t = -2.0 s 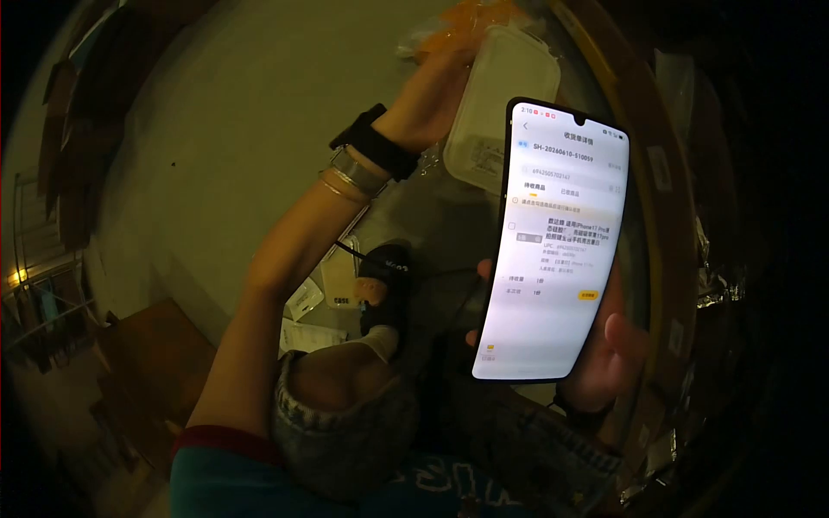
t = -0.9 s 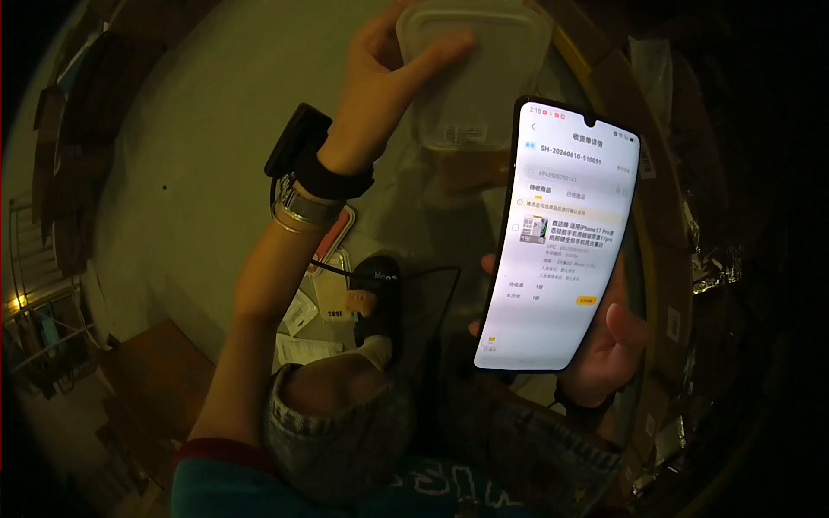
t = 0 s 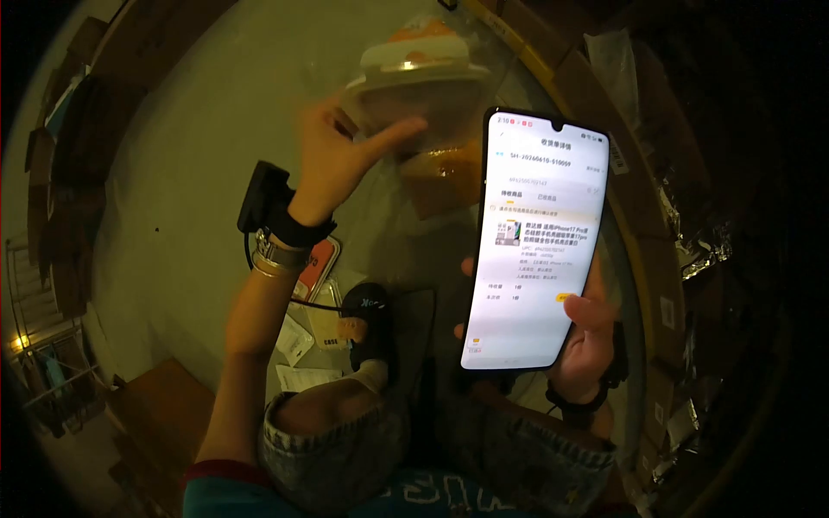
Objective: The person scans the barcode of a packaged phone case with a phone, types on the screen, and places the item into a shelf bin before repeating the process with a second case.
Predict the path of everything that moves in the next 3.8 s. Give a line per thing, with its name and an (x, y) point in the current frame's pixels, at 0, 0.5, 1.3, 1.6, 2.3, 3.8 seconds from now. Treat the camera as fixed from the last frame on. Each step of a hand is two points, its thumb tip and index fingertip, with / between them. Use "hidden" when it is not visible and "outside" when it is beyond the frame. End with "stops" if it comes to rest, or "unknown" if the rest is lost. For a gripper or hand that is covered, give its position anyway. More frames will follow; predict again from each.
black smartphone: (536, 241) (497, 246) (517, 274) (516, 254) (551, 227) hidden
plastic-wrapped phone case in white and clear package: (417, 104) (344, 101) (404, 136) (399, 133) (400, 123) (403, 142)
left hand: (399, 132)/(386, 127) (386, 150)/(378, 144) (409, 171)/(394, 131) (405, 169)/(394, 135) (408, 156)/(395, 122) (404, 187)/(397, 140)
right hand: (574, 302)/(539, 202) (534, 300)/(522, 226) (552, 255)/(501, 232) (582, 257)/(524, 216) (556, 348)/(543, 196) unknown

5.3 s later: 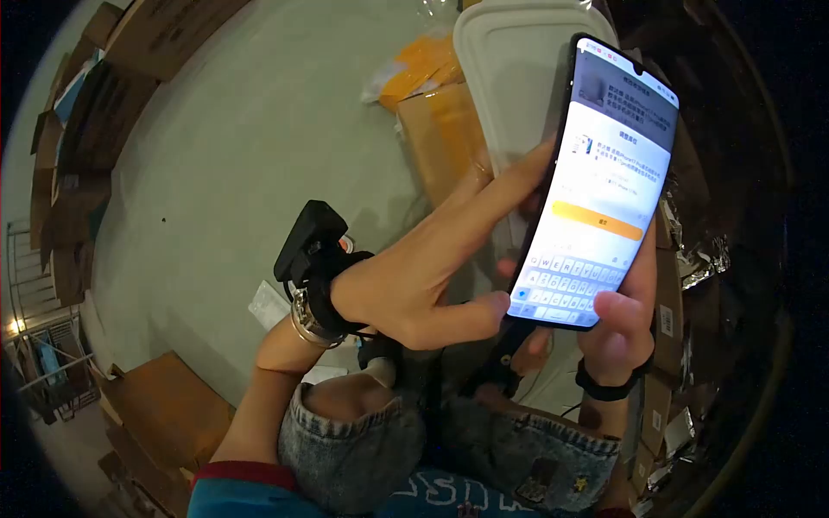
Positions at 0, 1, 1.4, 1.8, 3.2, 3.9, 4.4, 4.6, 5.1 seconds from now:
black smartphone: (600, 188) (607, 184) (609, 182) (611, 182) (598, 181) (602, 176) (602, 178) (607, 193) (727, 271)
plastic-wrapped phone case in white and clear package: (525, 110) (527, 109) (538, 103) (543, 103) (526, 98) (524, 90) (525, 93) (536, 81) hidden
left hand: (492, 316)/(539, 147) (511, 302)/(541, 143) (513, 300)/(559, 140) (508, 301)/(557, 143) (502, 284)/(532, 132) (504, 288)/(535, 129) (502, 289)/(536, 134) (513, 267)/(542, 131) unknown
right hand: (611, 297)/(601, 173) (603, 292)/(615, 166) (569, 260)/(611, 168) (637, 223)/(596, 176) (580, 317)/(593, 170) (574, 318)/(593, 173) (576, 321)/(592, 176) (596, 333)/(602, 182) (720, 369)/(724, 243)

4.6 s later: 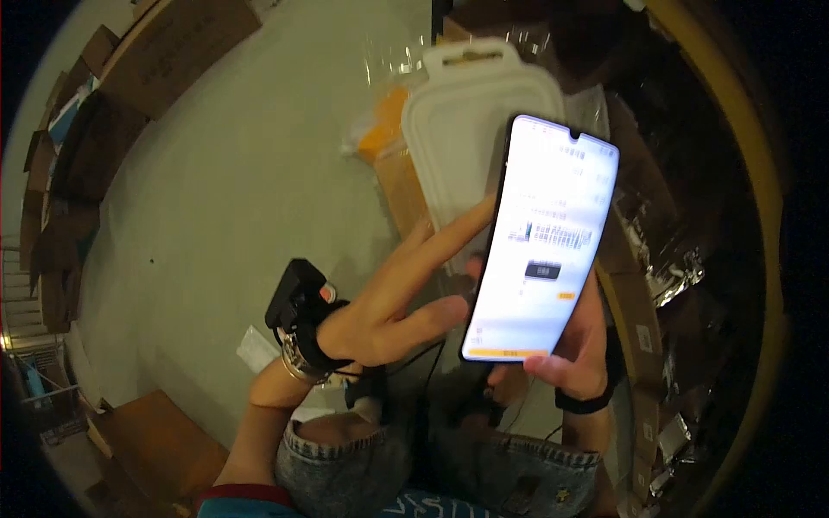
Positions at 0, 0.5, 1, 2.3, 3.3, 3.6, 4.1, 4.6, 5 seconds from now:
black smartphone: (544, 242) (674, 287) (701, 240) (690, 259) (576, 216) (562, 226) (565, 231) (555, 242) (512, 253)
orange phone case in white-backed package: (326, 294) (326, 294) (326, 294) (326, 294) (326, 294) (326, 294) (326, 294) (326, 294) (265, 314)
right hand: (537, 356)/(544, 231) (676, 373)/(673, 262) (731, 261)/(691, 186) (694, 315)/(673, 247) (571, 336)/(577, 204) (566, 334)/(563, 210) (597, 275)/(559, 212) (593, 278)/(554, 227) (558, 290)/(527, 236)

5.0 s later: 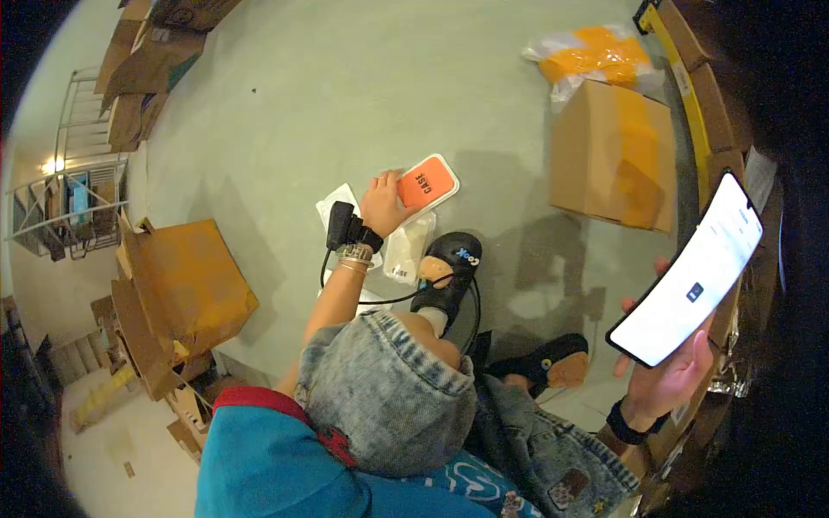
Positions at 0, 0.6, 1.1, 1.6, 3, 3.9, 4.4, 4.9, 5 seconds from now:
black smartphone: (690, 272) (688, 274) (660, 295) (673, 304) (605, 322) (646, 288) stops
orange phone case in white-backed package: (422, 188) (439, 200) (514, 149) (646, 172) (590, 185) (600, 200) stops
left hand: (415, 209)/(399, 172) (418, 214)/(408, 178) (438, 156)/(442, 138) (492, 134)/(509, 101) (547, 205)/(568, 150) (548, 220)/(571, 162) stops
right hand: (708, 337)/(705, 264) (714, 327)/(692, 254) (698, 326)/(672, 273) (716, 311)/(684, 269) (632, 429)/(619, 287) (667, 363)/(667, 267) (668, 368)/(658, 265) (651, 359)/(664, 267) (653, 358)/(665, 268)

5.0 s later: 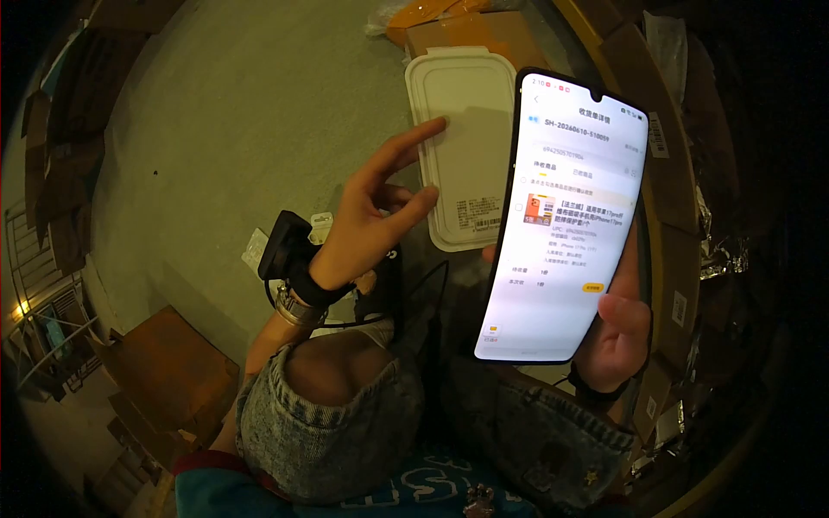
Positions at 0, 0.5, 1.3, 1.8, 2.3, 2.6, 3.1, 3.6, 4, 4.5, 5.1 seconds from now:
black smartphone: (566, 218) (603, 227) (603, 228) (596, 229) (595, 228) stops
orange phone case in white-backed package: (466, 149) (445, 121) (459, 128) (459, 133) stops
left hand: (429, 196)/(434, 124) (386, 161)/(359, 85) (391, 177)/(362, 81) (388, 178)/(361, 84) (390, 179)/(360, 89) (393, 180)/(359, 84) (396, 191)/(364, 85) (396, 191)/(361, 86) unknown
right hand: (601, 295)/(587, 186) (645, 303)/(617, 202) (649, 291)/(622, 202) (651, 300)/(610, 193) (640, 292)/(615, 200) (642, 292)/(615, 200) (642, 291)/(614, 201) (652, 291)/(614, 195) (647, 299)/(608, 193) (644, 293)/(614, 196) (645, 286)/(610, 197)

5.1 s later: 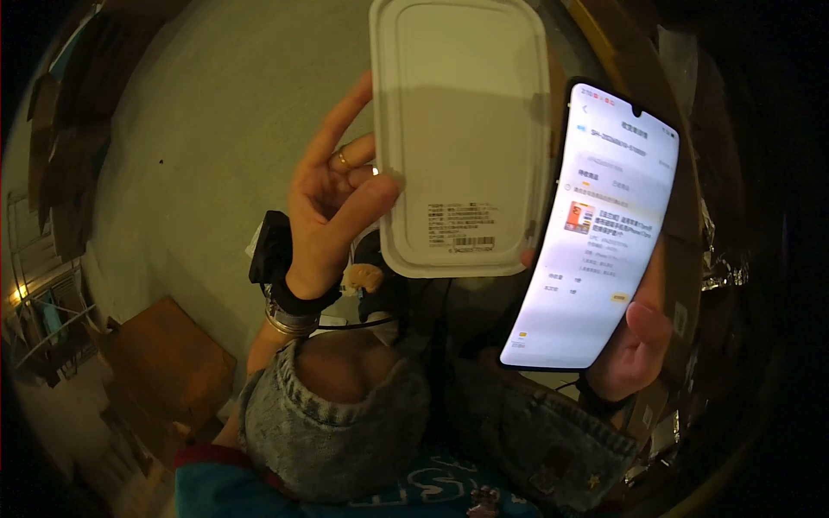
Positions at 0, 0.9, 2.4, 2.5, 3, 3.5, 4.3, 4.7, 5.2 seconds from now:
black smartphone: (595, 228) (599, 223) (641, 210) (687, 198) hidden hidden hidden hidden hidden
orange phone case in white-backed package: (460, 133) (463, 136) (461, 133) (459, 131) (453, 131) (437, 133) (429, 136) (439, 141) (471, 166)
left hand: (389, 187)/(362, 84) (400, 185)/(372, 86) (402, 175)/(369, 88) (402, 174)/(369, 92) (389, 173)/(364, 96) (362, 180)/(351, 99) (352, 188)/(346, 100) (364, 195)/(358, 112) (411, 204)/(446, 150)
right hand: (642, 295)/(610, 203) (638, 295)/(615, 195) (696, 275)/(650, 172) (720, 311)/(681, 160) unknown

